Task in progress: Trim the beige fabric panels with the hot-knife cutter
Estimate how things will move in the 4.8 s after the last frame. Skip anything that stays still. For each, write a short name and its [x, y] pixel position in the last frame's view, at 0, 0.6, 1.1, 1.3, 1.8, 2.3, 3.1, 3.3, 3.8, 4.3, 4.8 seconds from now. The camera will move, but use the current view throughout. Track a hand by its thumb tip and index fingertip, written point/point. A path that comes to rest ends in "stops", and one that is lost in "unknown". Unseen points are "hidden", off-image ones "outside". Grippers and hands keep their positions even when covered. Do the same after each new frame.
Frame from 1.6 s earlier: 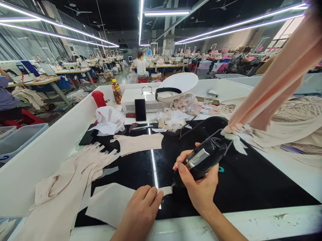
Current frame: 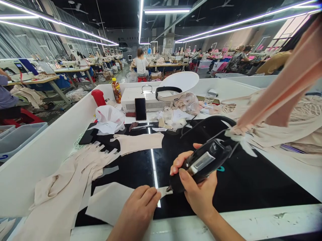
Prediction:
black hot-knife cutter: [204, 162] [208, 163] [205, 165] [203, 164] [209, 171] [213, 178] [216, 183] [218, 184] [198, 165] [192, 161] [182, 157]
beige fabric panel: [120, 203] [119, 203] [120, 203] [120, 203] [124, 193] [125, 193] [127, 194] stops
left hand: [155, 199]/[161, 194] [154, 198]/[161, 194] [154, 198]/[161, 194] [149, 201]/[157, 194] [138, 195]/[152, 185] [141, 197]/[152, 189] [165, 227]/[164, 196] [168, 228]/[164, 196] stops
right hand: [177, 165]/[194, 147] [180, 166]/[196, 148] [180, 168]/[196, 152] [180, 167]/[195, 151] [179, 173]/[199, 156] [180, 180]/[202, 161] [182, 183]/[203, 166] [181, 183]/[202, 166] [174, 168]/[190, 151] [169, 165]/[184, 148] [162, 161]/[176, 144]

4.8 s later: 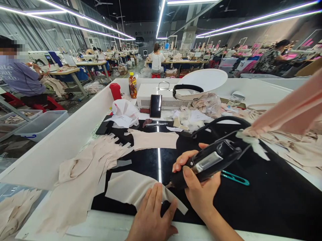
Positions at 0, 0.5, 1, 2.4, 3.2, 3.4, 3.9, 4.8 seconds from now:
black hot-knife cutter: [208, 162] [211, 169] [215, 174] [200, 155] [232, 188] [229, 186] [230, 186] [221, 173]
beige fabric panel: [138, 188] [139, 188] [139, 184] [146, 189] [141, 185] stops
left hand: [176, 231]/[177, 198] [171, 227]/[172, 202] [170, 229]/[168, 199] [146, 200]/[157, 192] [147, 194]/[152, 184] [147, 193]/[151, 184] [167, 208]/[172, 204] [163, 206]/[169, 196]
right hand: [183, 163]/[200, 147] [182, 168]/[201, 154] [182, 172]/[203, 157] [175, 158]/[193, 142] [197, 186]/[214, 165] [196, 185]/[212, 165] [195, 186]/[211, 166] [191, 174]/[208, 155]

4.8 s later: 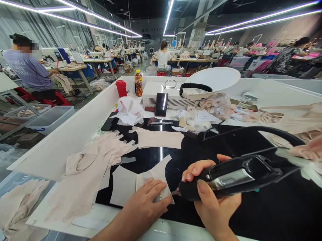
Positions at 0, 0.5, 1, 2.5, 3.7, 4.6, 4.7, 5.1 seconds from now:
black hot-knife cutter: [232, 177] [229, 172] [224, 173] [241, 188] [222, 174] [208, 166] stops
beige fabric panel: [142, 182] [141, 181] [143, 184] [146, 191] [149, 193] [149, 193] [149, 197] [150, 199]
left hand: [166, 205]/[173, 196] [164, 206]/[170, 198] [169, 215]/[173, 200] [166, 228]/[173, 201] [163, 222]/[171, 199] [158, 210]/[167, 196] [157, 198]/[165, 190] [157, 184]/[164, 184]
right hand: [198, 175]/[218, 157] [194, 169]/[216, 153] [193, 172]/[211, 156] [201, 184]/[220, 167] [189, 170]/[212, 155] [178, 165]/[199, 157] [178, 166]/[199, 158] [178, 166]/[202, 156]

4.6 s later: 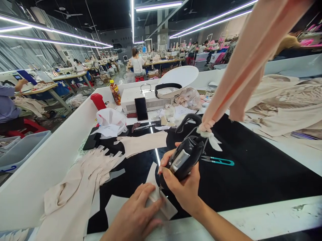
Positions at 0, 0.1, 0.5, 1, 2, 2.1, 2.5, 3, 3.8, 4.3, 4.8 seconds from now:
black hot-knife cutter: [184, 159] [183, 160] [183, 161] [181, 161] [176, 153] [174, 154] [176, 151] [173, 147] [169, 144] [190, 133] [212, 137]
beige fabric panel: [146, 202] [146, 206] [147, 209] [148, 211] [149, 211] [150, 211] [151, 209] [151, 209] [151, 208] [147, 204] [146, 209]
left hand: [158, 217]/[163, 199] [154, 205]/[160, 194] [151, 190]/[159, 187] [150, 199]/[157, 192] [151, 201]/[158, 193] [150, 201]/[158, 193] [150, 200]/[157, 193] [150, 201]/[158, 192] [148, 200]/[157, 191] [144, 173]/[150, 168] [159, 172]/[159, 174]
right hand: [161, 166]/[175, 154] [161, 167]/[175, 154] [161, 167]/[176, 152] [160, 168]/[176, 155] [161, 158]/[174, 149] [159, 158]/[173, 148] [159, 155]/[173, 146] [156, 152]/[169, 147] [153, 148]/[163, 141] [174, 141]/[186, 122] [177, 160]/[171, 161]

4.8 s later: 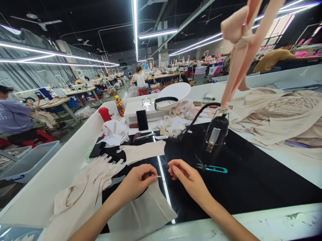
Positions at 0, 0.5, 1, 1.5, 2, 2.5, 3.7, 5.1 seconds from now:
beige fabric panel: [143, 213] [158, 208] [148, 202] [149, 202] [146, 185] [147, 175] [141, 152] [142, 152]
beige fabric panel: hidden hidden hidden hidden hidden hidden [87, 192] [136, 226]
left hand: [157, 178]/[157, 180] [133, 182]/[132, 183] [128, 188]/[132, 189] [131, 196]/[135, 182] [130, 182]/[131, 182] [134, 175]/[134, 176] [100, 160]/[102, 163] [128, 217]/[135, 202]
right hand: [172, 166]/[167, 168] [156, 195]/[154, 199] [161, 190]/[153, 179] [159, 191]/[159, 193] [158, 175]/[160, 174] [159, 167]/[157, 167] [152, 157]/[150, 157] [137, 237]/[141, 224]

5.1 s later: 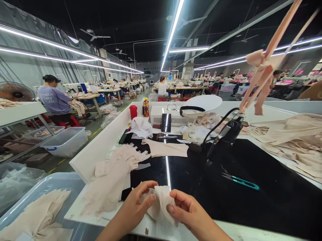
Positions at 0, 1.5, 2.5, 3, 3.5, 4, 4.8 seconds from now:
black hot-knife cutter: [227, 135] [227, 135] [227, 135] [227, 135] [227, 135] [239, 137] [222, 141]
beige fabric panel: [161, 204] [166, 229] [184, 199] [180, 194] [183, 200] [184, 208] [184, 206]
left hand: [155, 194]/[158, 187] [170, 197]/[167, 205] [185, 193]/[192, 190] [186, 192]/[193, 190] [185, 198]/[194, 195] [199, 210]/[199, 194] [199, 211]/[197, 195]
right hand: [168, 207]/[164, 204] outside [223, 217]/[231, 229] [205, 212]/[203, 212] [239, 212]/[227, 206] [223, 147]/[234, 138] [201, 151]/[215, 147]

